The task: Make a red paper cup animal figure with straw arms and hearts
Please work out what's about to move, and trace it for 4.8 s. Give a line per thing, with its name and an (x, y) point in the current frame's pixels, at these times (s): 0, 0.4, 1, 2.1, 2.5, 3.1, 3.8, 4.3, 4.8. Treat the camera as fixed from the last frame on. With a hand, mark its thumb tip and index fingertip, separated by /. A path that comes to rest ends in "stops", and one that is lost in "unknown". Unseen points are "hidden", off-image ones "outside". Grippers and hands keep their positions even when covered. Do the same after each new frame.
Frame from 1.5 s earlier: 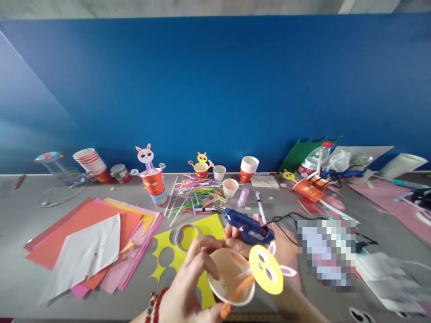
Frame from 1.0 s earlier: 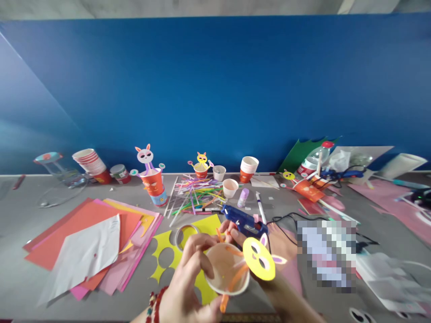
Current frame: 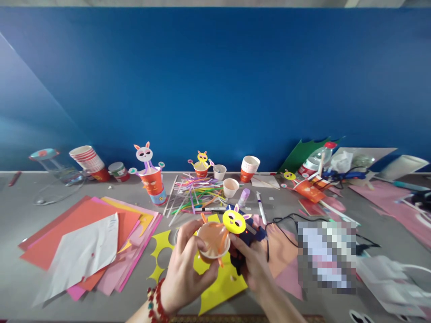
red paper cup figure with yellow bunny head and orange straw arms: (213, 242) (213, 242) (212, 243) (206, 242) (197, 239) (199, 238) (202, 238) (205, 242) (208, 240)
blue hot glue gun: (251, 234) (249, 232) (249, 230) (246, 228) (276, 207) (271, 186) (269, 189) stops
left hand: (209, 255)/(207, 251) (211, 255)/(205, 235) (216, 257)/(190, 222) (212, 255)/(181, 219) (200, 247)/(171, 218) (202, 246)/(174, 218) (206, 247)/(178, 219) (214, 253)/(184, 224) (217, 248)/(194, 223)
right hand: (228, 233)/(231, 235) (228, 233)/(232, 234) (227, 232)/(231, 231) (224, 233)/(227, 239) (259, 213)/(253, 216) (272, 194)/(277, 175) (257, 200)/(254, 198) (221, 235)/(214, 224) (216, 232)/(210, 230)

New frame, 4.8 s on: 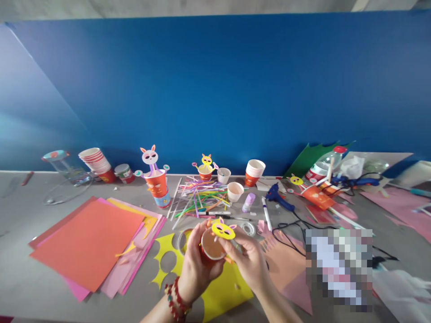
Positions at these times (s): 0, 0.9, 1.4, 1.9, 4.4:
red paper cup figure with yellow bunny head and orange straw arms: (213, 246) (210, 242) (210, 245) (218, 257) (219, 255)
left hand: (221, 254)/(198, 227) (217, 252)/(189, 226) (219, 258)/(189, 226) (222, 282)/(195, 232) (226, 277)/(202, 229)
right hand: (221, 237)/(214, 235) (222, 254)/(225, 236) (226, 259)/(220, 254) (233, 232)/(228, 236) (226, 222)/(226, 226)

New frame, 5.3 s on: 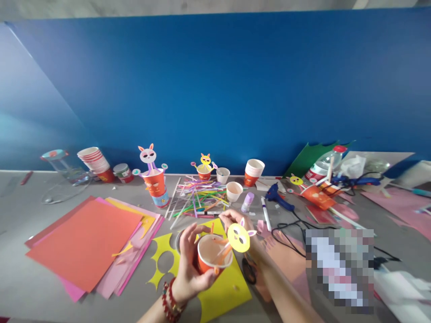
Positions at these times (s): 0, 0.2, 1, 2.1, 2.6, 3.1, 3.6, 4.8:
red paper cup figure with yellow bunny head and orange straw arms: (214, 254) (213, 256) (208, 253) (201, 242) (209, 244) (215, 263) (212, 254) (214, 253)
left hand: (216, 270)/(196, 225) (214, 267)/(196, 224) (207, 258)/(192, 220) (209, 253)/(180, 230) (186, 240)/(185, 225) (194, 248)/(201, 247) (194, 241)/(198, 243) (198, 242)/(202, 239)
right hand: (221, 217)/(221, 220) (220, 217)/(221, 221) (228, 225)/(221, 234) (215, 254)/(211, 253) (226, 242)/(223, 242) (236, 258)/(230, 255) (228, 248)/(226, 247) (230, 246)/(226, 248)

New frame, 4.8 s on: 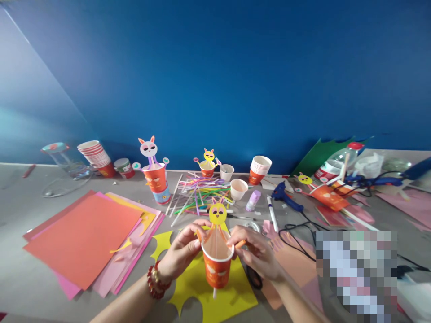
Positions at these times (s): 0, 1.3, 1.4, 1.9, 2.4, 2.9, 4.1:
red paper cup figure with yellow bunny head and orange straw arms: (218, 255) (217, 255) (216, 253) (214, 251) (214, 251) (214, 259) (222, 266)
left hand: (200, 241)/(204, 238) (200, 238)/(208, 225) (200, 238)/(208, 224) (198, 236)/(208, 223) (196, 238)/(209, 223) (205, 283)/(208, 232) (215, 278)/(219, 235)
right hand: (236, 247)/(231, 249) (236, 248)/(229, 249) (235, 249)/(229, 249) (233, 249)/(226, 246) (232, 248)/(225, 245) (242, 240)/(233, 233) (233, 237)/(227, 230)

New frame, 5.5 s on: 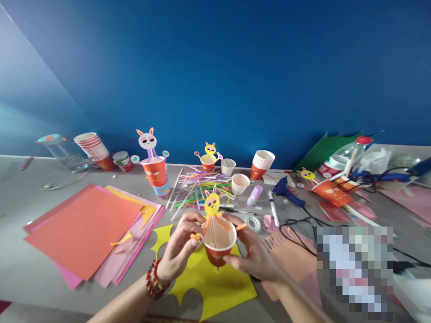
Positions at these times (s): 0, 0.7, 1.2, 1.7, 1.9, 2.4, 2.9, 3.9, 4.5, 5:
red paper cup figure with yellow bunny head and orange straw arms: (219, 240) (218, 248) (215, 273) (215, 279) (216, 277) (216, 281) (217, 282) (215, 241) (212, 238) (213, 236)
left hand: (195, 238)/(204, 234) (195, 243)/(201, 245) (191, 252)/(194, 255) (192, 252)/(196, 256) (192, 252)/(196, 256) (196, 256)/(198, 258) (196, 259)/(198, 260) (198, 225)/(200, 225) (197, 228)/(206, 215) (194, 223)/(197, 221)
right hand: (225, 256)/(221, 222) (224, 264)/(221, 224) (240, 261)/(227, 251) (238, 267)/(232, 264) (240, 265)/(234, 264) (238, 269)/(234, 267) (239, 272)/(234, 266) (230, 243)/(226, 239) (229, 242)/(223, 237) (230, 241)/(224, 236)

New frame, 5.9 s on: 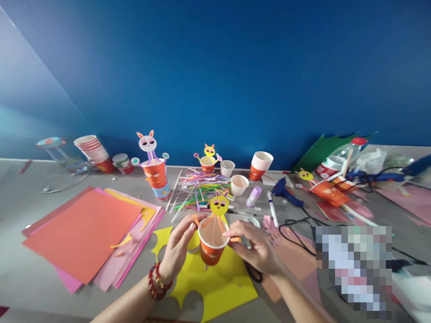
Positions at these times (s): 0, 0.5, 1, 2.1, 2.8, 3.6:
red paper cup figure with yellow bunny head and orange straw arms: (213, 239) (212, 241) (212, 247) (211, 244) (212, 238) (213, 250)
left hand: (193, 224)/(202, 216) (195, 227)/(204, 218) (194, 232)/(204, 226) (194, 229)/(205, 221) (194, 239)/(196, 214) (212, 265)/(210, 233)
right hand: (231, 241)/(225, 237) (230, 245)/(224, 241) (232, 250)/(226, 245) (230, 248)/(224, 245) (241, 240)/(233, 225) (207, 249)/(203, 249)

